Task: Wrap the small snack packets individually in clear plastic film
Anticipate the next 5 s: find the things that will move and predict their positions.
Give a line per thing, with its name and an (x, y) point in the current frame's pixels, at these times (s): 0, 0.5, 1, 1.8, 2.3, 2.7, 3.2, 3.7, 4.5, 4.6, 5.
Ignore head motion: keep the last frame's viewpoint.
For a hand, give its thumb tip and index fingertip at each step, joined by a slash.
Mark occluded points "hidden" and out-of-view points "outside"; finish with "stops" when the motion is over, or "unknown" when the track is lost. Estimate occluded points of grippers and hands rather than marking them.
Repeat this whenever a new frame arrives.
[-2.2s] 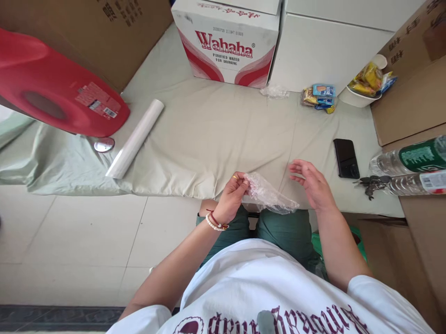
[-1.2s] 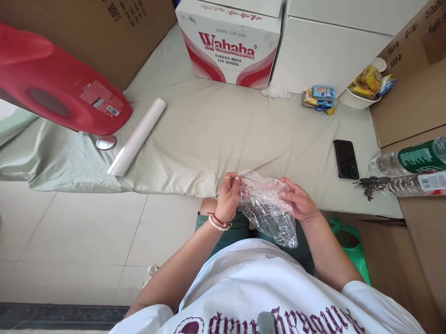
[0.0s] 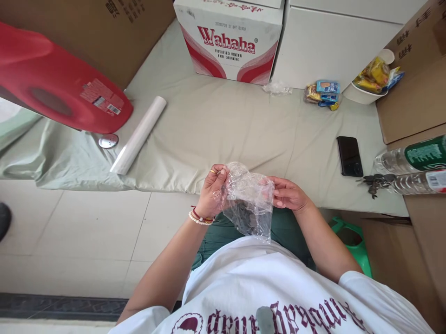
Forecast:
clear plastic film sheet: (249, 198) (250, 202) (251, 202) (261, 183) (253, 177) (257, 172) (266, 170) (267, 174) (262, 178) (264, 177) (268, 179)
left hand: (228, 170)/(226, 172) (229, 171)/(228, 174) (231, 171)/(229, 175) (223, 169)/(224, 172) (227, 165)/(227, 171) (241, 168)/(233, 166) (244, 168)/(238, 174) (239, 162)/(232, 169) (232, 160)/(233, 169) (232, 160)/(233, 169) (238, 162)/(235, 171)
right hand: (272, 194)/(259, 184) (267, 198)/(258, 186) (262, 200)/(257, 195) (300, 175)/(299, 176) (265, 187)/(259, 181) (269, 172)/(269, 178) (287, 167)/(287, 172) (294, 165)/(293, 172) (291, 167)/(293, 172) (294, 168)/(295, 171) (301, 168)/(299, 169)

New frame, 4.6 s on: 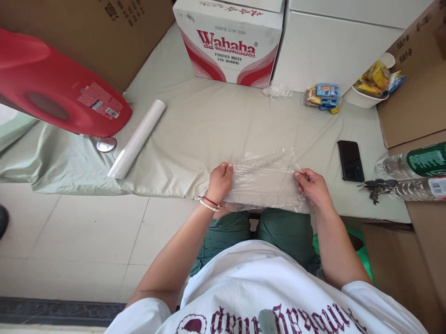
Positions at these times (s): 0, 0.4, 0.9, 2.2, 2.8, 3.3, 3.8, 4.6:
clear plastic film sheet: (263, 182) (268, 184) (259, 180) (251, 176) (268, 167) (276, 167) (261, 171) (258, 172)
left hand: (231, 164)/(232, 174) (237, 166)/(234, 176) (230, 174)/(229, 181) (218, 148)/(216, 152) (237, 147)/(234, 151) (267, 139)/(263, 144) (236, 158)/(235, 160) (242, 173)/(239, 171)
right hand: (295, 172)/(296, 175) (301, 174)/(300, 175) (262, 161)/(261, 150) (263, 162)/(259, 153) stops

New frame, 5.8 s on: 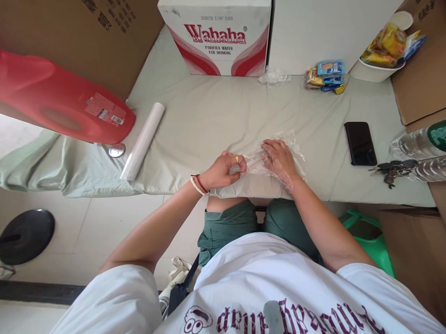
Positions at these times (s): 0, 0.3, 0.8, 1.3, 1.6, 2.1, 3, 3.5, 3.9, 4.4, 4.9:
left hand: (239, 174)/(243, 172) (240, 172)/(245, 158) (220, 179)/(224, 184) (242, 168)/(231, 172) (246, 169)/(232, 173) (241, 181)/(232, 180) (242, 186)/(237, 185) (233, 192)/(224, 188) (211, 179)/(212, 176) (234, 143)/(236, 143) (227, 136)/(223, 136)
right hand: (263, 154)/(260, 146) (263, 153)/(259, 146) (265, 153)/(259, 146) (264, 153)/(259, 146) (263, 153)/(259, 146) (264, 152)/(258, 147) (271, 149)/(263, 142) stops

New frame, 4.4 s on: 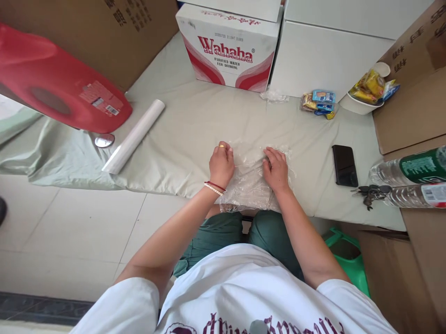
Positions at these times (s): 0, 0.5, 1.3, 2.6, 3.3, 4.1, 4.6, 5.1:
clear plastic film sheet: (249, 176) (246, 173) (251, 173) (254, 167) stops
red and cream snack packet: (307, 99) (307, 99) (307, 99) (308, 98) (306, 101) (309, 130) (303, 139) (297, 131)
yellow snack packet: hidden hidden hidden hidden (303, 110) (305, 137) (299, 145) (296, 137)
crumpled clear film piece: hidden hidden hidden hidden (307, 96) (303, 121) (300, 128) (294, 128)
left hand: (229, 150)/(231, 150) (223, 143)/(220, 142) (235, 174)/(235, 155) stops
right hand: (266, 160)/(261, 150) (265, 160)/(259, 153) (289, 147)/(287, 145) (309, 104)/(307, 100) (314, 93)/(311, 97) (304, 129)/(306, 128) (303, 137)/(306, 137) (325, 146)/(323, 145)

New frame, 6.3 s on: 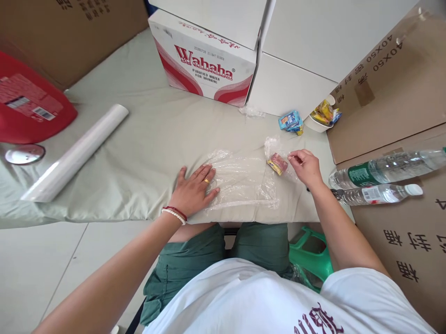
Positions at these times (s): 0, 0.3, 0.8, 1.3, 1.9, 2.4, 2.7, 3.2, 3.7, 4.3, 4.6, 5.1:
clear plastic film sheet: (238, 182) (238, 182) (238, 182) (238, 182) (238, 182) (238, 182) (238, 182) (238, 182) (238, 182) (238, 182) (238, 182) (232, 191)
red and cream snack packet: (279, 162) (278, 164) (278, 164) (278, 164) (282, 162) (299, 164) (331, 176) (236, 185) (233, 186) (237, 189) stops
crumpled clear film piece: (279, 157) (278, 173) (277, 175) (276, 174) (284, 165) (286, 165) (287, 169) (287, 169) (287, 169) (288, 170) (282, 175) (281, 172)
left hand: (217, 188)/(218, 170) (217, 188)/(217, 169) (218, 188)/(217, 169) (217, 187)/(217, 169) (217, 187)/(218, 168) (220, 190)/(215, 166) (221, 194)/(218, 169) (220, 197)/(215, 172) (221, 197)/(216, 171) (221, 197)/(217, 171) (219, 195)/(217, 172) (189, 211)/(210, 193)
right hand: (288, 158)/(285, 158) (274, 190)/(265, 189) (291, 172)/(288, 167) (291, 175)/(293, 161) (296, 176)/(293, 171) (304, 164)/(303, 162) (334, 177)/(334, 174) (246, 180)/(241, 175) (237, 191)/(227, 183) (306, 184)/(301, 183) (282, 182)/(275, 174) (254, 196)/(248, 197)

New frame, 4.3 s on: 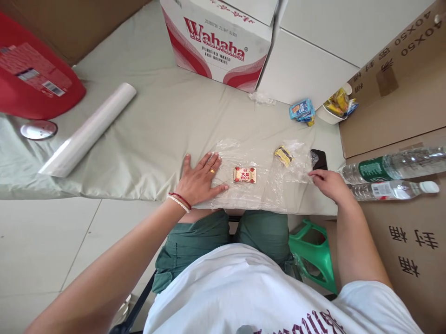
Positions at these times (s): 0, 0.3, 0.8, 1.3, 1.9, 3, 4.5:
clear plastic film sheet: (244, 174) (244, 174) (240, 179) (242, 179) (242, 163) (229, 173) (241, 172)
red and cream snack packet: (245, 174) (245, 174) (245, 174) (245, 174) (245, 174) (239, 172) (234, 169)
left hand: (228, 184)/(224, 158) (225, 182)/(224, 159) (196, 195)/(217, 179) (212, 198)/(215, 196) (210, 160)/(209, 157) unknown
right hand: (314, 176)/(308, 175) (292, 171)/(284, 163) (261, 184)/(255, 185) (268, 211)/(256, 205) (271, 166)/(268, 159) (243, 182)/(228, 176) (258, 174)/(257, 163)

